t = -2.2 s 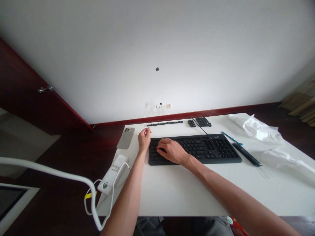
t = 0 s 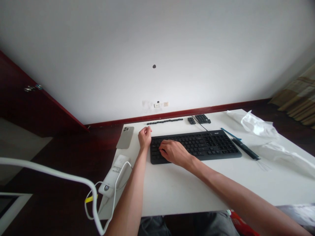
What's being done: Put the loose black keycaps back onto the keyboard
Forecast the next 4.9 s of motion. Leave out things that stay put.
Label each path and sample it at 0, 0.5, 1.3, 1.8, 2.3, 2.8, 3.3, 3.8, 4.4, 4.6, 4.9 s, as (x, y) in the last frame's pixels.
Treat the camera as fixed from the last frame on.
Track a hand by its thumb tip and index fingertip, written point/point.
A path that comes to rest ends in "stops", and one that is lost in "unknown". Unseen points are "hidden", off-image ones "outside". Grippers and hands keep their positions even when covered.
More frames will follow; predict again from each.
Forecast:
left hand: (149, 128)/(151, 134) (150, 128)/(152, 134) (151, 129)/(152, 135) (151, 129)/(152, 135) (151, 129)/(153, 135) (150, 128)/(151, 135) (145, 129)/(145, 129) (147, 128)/(146, 122) (149, 127)/(149, 121) (148, 126)/(149, 123) (148, 126)/(149, 126)
right hand: (162, 150)/(162, 153) (161, 151)/(163, 154) (194, 169)/(188, 158) (195, 166)/(190, 155) (194, 166)/(190, 155) (194, 167)/(189, 157) (166, 154)/(162, 156) (155, 199)/(153, 198) (155, 184)/(151, 185) stops

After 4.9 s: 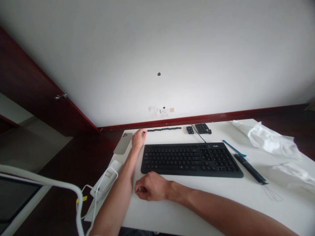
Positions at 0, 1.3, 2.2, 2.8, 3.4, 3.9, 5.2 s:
small black keycap: (145, 132) (147, 147) stops
left hand: (145, 134)/(146, 133) (146, 147)/(148, 148) (146, 147)/(148, 148) (145, 148)/(148, 148) (145, 148)/(148, 149) (134, 132)/(133, 139) (144, 132)/(138, 139)

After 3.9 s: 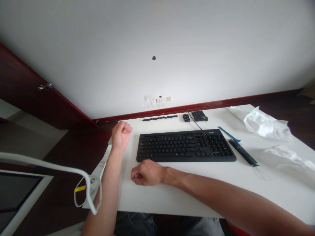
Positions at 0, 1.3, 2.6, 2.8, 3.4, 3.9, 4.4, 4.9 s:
left hand: (126, 122)/(125, 129) (137, 121)/(131, 129) (142, 120)/(135, 126) (140, 121)/(134, 128) (144, 137)/(143, 136) stops

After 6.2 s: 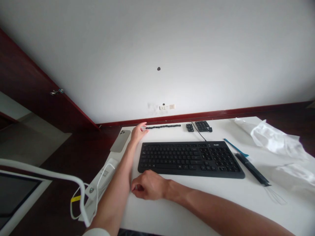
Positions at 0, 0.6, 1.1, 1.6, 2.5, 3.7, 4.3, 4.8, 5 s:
small black keycap: (147, 128) (147, 128) (145, 127) (143, 127) (149, 134) (147, 144) stops
small black keycap: (149, 128) (149, 128) (148, 127) (147, 126) (152, 135) stops
left hand: (147, 130)/(146, 123) (148, 129)/(149, 124) (147, 129)/(149, 126) (148, 128)/(149, 125) (151, 137)/(152, 132) (147, 144)/(148, 145) stops

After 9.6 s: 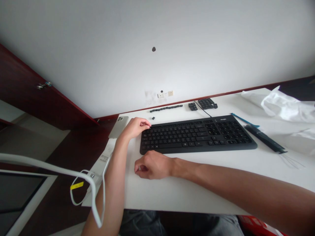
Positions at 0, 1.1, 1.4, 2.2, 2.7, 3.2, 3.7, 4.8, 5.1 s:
left hand: (149, 127)/(151, 128) (149, 128)/(151, 129) (149, 128)/(151, 128) (146, 128)/(150, 129) (148, 129)/(150, 129) (149, 127)/(150, 128) (149, 128)/(151, 129) (151, 113)/(143, 121) (144, 114)/(144, 118)

